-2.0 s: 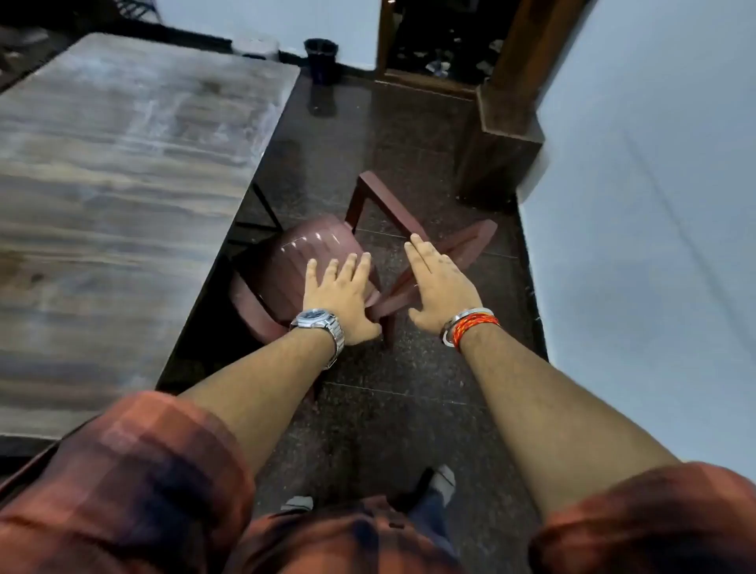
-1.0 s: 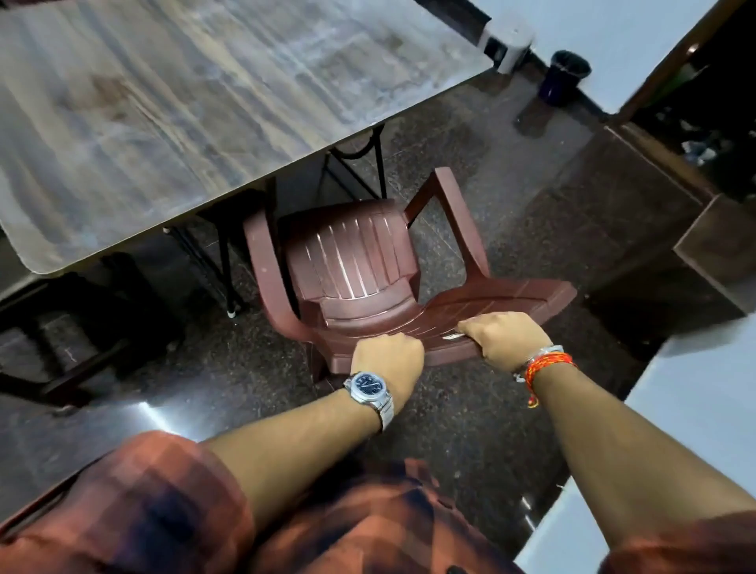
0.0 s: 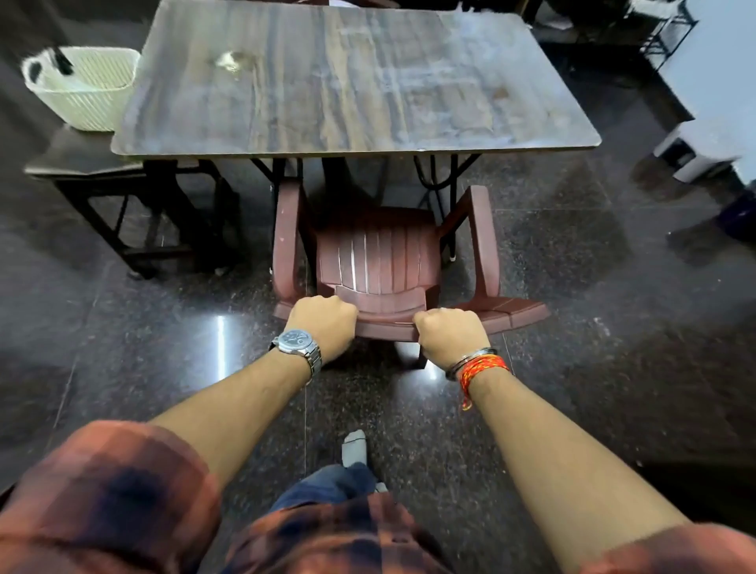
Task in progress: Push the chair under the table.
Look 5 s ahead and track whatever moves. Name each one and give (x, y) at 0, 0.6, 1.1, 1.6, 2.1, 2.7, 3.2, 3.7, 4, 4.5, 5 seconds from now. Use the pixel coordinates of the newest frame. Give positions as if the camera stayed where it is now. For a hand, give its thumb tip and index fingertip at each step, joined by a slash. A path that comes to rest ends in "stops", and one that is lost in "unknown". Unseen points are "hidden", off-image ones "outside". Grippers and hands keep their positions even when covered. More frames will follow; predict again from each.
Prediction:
maroon plastic armchair with sticker: (384, 278) (400, 257) (391, 244) (385, 225) (385, 224) (386, 211) stops
left hand: (340, 319)/(342, 318) (380, 298)/(379, 298) (365, 275)/(365, 273) (357, 245)/(357, 244) (356, 248)/(357, 245) (482, 205)/(457, 182) (602, 106)/(582, 70) (610, 50)/(590, 25) (612, 12)/outside outside outside
right hand: (425, 325)/(423, 322) (461, 294)/(458, 293) (445, 273)/(443, 270) (435, 244)/(433, 244) (433, 248)/(430, 243) (491, 190)/(497, 167) (627, 111)/(644, 84) (632, 53)/(642, 26) (623, 22)/outside outside outside

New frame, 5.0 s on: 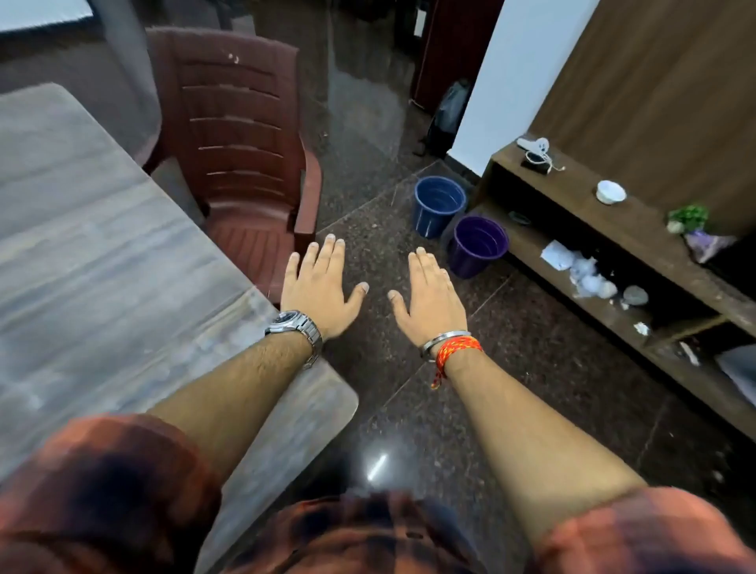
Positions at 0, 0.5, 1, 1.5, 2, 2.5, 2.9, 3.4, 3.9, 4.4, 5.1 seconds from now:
maroon plastic armchair: (242, 178) (242, 178) (242, 178) (242, 178) (252, 170) (276, 185) (288, 198) (284, 205) (269, 219) (246, 233) (234, 245)
left hand: (362, 282)/(336, 238) (355, 154)/(316, 135) (327, 62)/(293, 57) (277, 28)/(243, 43) (280, 63)/(257, 65) (333, 88)/(309, 89) (354, 103)/(344, 109) (357, 109)/(346, 117) (343, 122)/(333, 129) (322, 133)/(312, 139) (310, 138)/(303, 142)
right hand: (396, 290)/(416, 252) (384, 153)/(379, 124) (350, 68)/(323, 40) (264, 24)/(232, 14) (246, 50)/(234, 62) (306, 63)/(295, 68) (335, 75)/(319, 84) (331, 83)/(323, 88) (311, 87)/(307, 96) (290, 97)/(285, 104) (276, 104)/(270, 110)

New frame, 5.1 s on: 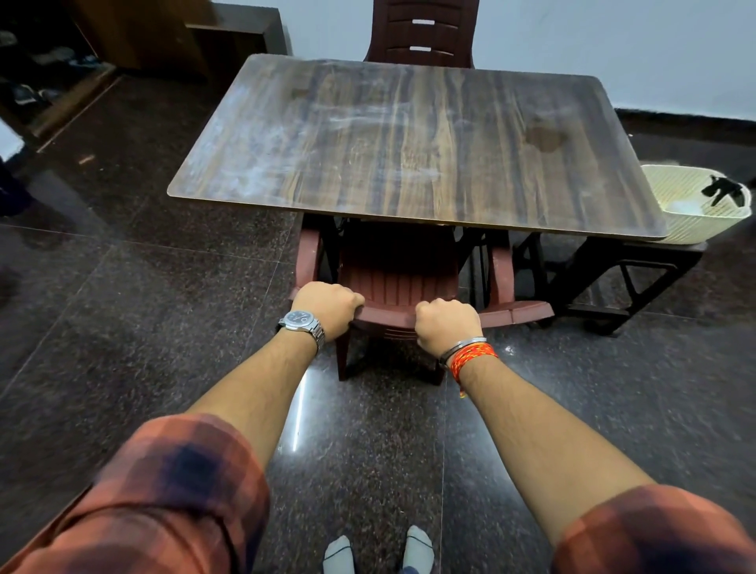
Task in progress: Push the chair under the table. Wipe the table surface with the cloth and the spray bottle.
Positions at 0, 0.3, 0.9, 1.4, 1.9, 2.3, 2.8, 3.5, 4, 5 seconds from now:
maroon plastic armchair: (402, 293) (399, 294) (385, 305) stops
white spray bottle with black trigger: (703, 201) (703, 201) (703, 201) (703, 201) (703, 201) (703, 201) (723, 181) (680, 156) (657, 156) (528, 154)
red checkered cloth: hidden hidden (656, 207) (656, 207) (656, 207) (656, 207) (656, 207) (656, 207) (660, 197) (602, 129)
left hand: (340, 309)/(352, 309) (353, 324)/(362, 311) (560, 286)/(543, 256) (705, 235)/(678, 203) (728, 177)/(705, 152) (718, 171)/(693, 148) (728, 173)/(693, 145) (698, 121)/(698, 126) (675, 109)/(665, 128) (557, 113)/(534, 124)
right hand: (426, 319)/(428, 314) (407, 340)/(415, 314) (579, 285)/(588, 263) (721, 250)/(738, 231) (737, 187)/(754, 173) (729, 181)/(740, 166) (733, 163)/(724, 163) (680, 170)/(676, 174) (657, 193)/(662, 195) (610, 115)/(615, 101)

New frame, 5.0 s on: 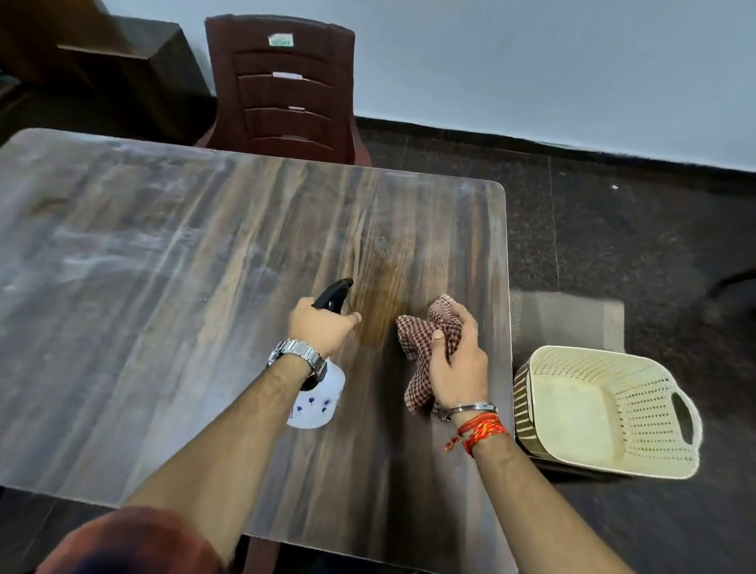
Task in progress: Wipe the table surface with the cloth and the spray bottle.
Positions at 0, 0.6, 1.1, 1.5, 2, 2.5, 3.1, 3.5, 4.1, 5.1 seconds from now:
white spray bottle with black trigger: (319, 367) (337, 317) (294, 317) (330, 311) (365, 303) (350, 306) (332, 310) (284, 309) (238, 314) (250, 302)
red checkered cloth: (429, 349) (425, 321) (422, 320) (423, 320) (452, 296) (456, 298) (446, 307) (419, 275) (328, 212) (483, 206)
left hand: (360, 310)/(333, 314) (373, 267)/(357, 269) (320, 263)/(300, 264) (362, 256)/(342, 258) (408, 252)/(391, 250) (396, 254)/(372, 249) (369, 248)/(348, 245) (300, 253)/(291, 250) (245, 252)/(242, 259) (268, 238)/(263, 248)
right hand: (438, 333)/(453, 304) (431, 310)/(442, 286) (427, 310)/(435, 284) (436, 303)/(441, 279) (486, 281)/(476, 258) (458, 314)/(469, 309) (412, 325)/(434, 303) (398, 299)/(408, 273) (305, 235)/(316, 217) (461, 209)/(478, 197)

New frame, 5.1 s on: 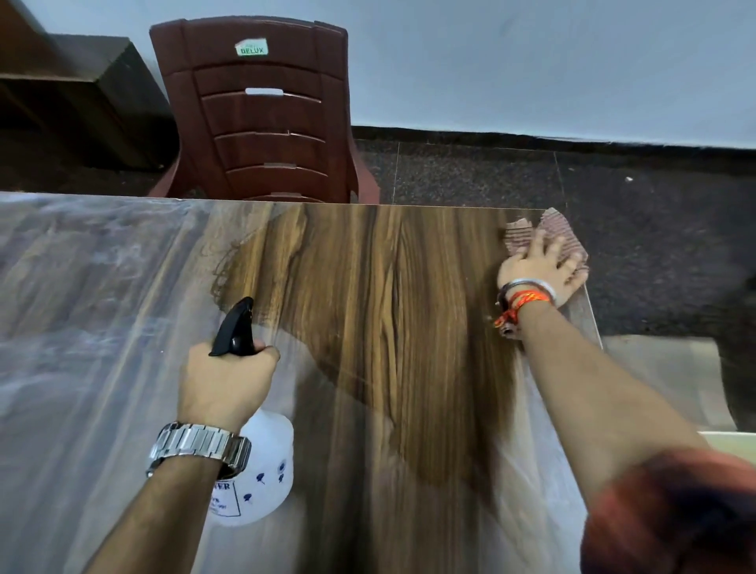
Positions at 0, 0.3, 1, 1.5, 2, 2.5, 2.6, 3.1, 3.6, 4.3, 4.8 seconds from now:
white spray bottle with black trigger: (248, 438) (276, 454) (310, 556) outside outside outside outside outside outside outside outside
red checkered cloth: (546, 246) (333, 352) (502, 335) (560, 390) outside outside outside outside outside (596, 483) (474, 428)
left hand: (267, 347)/(260, 360) (294, 359)/(285, 372) (325, 434)/(330, 451) (358, 521)/(351, 566) outside outside outside outside outside outside outside
right hand: (519, 255)/(538, 235) (337, 399)/(319, 367) (474, 376)/(478, 332) (531, 427)/(537, 383) outside outside outside outside outside (564, 502)/(578, 451) (451, 463)/(452, 413)

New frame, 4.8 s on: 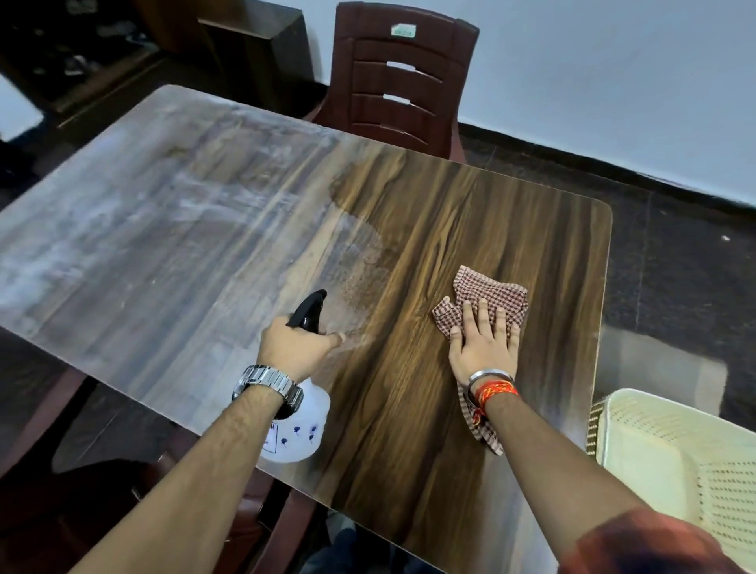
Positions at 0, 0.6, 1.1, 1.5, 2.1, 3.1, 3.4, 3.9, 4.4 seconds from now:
white spray bottle with black trigger: (295, 396) (225, 460) (201, 484) (196, 482) (284, 450) (153, 561) outside outside outside
red checkered cloth: (482, 314) (347, 277) (263, 421) (413, 234) (415, 359) (416, 471) (388, 462) (288, 432) (270, 392)
left hand: (343, 332)/(324, 336) (260, 379)/(249, 382) (215, 400)/(215, 406) (212, 400)/(215, 402) (313, 379)/(306, 388) (201, 474)/(192, 477) (88, 497)/(83, 503) outside outside
right hand: (458, 328)/(469, 304) (335, 306)/(335, 285) (284, 440)/(259, 435) (395, 246)/(398, 226) (413, 396)/(408, 367) (407, 515)/(402, 483) (371, 489)/(375, 459) (267, 447)/(283, 424) (246, 404)/(267, 381)

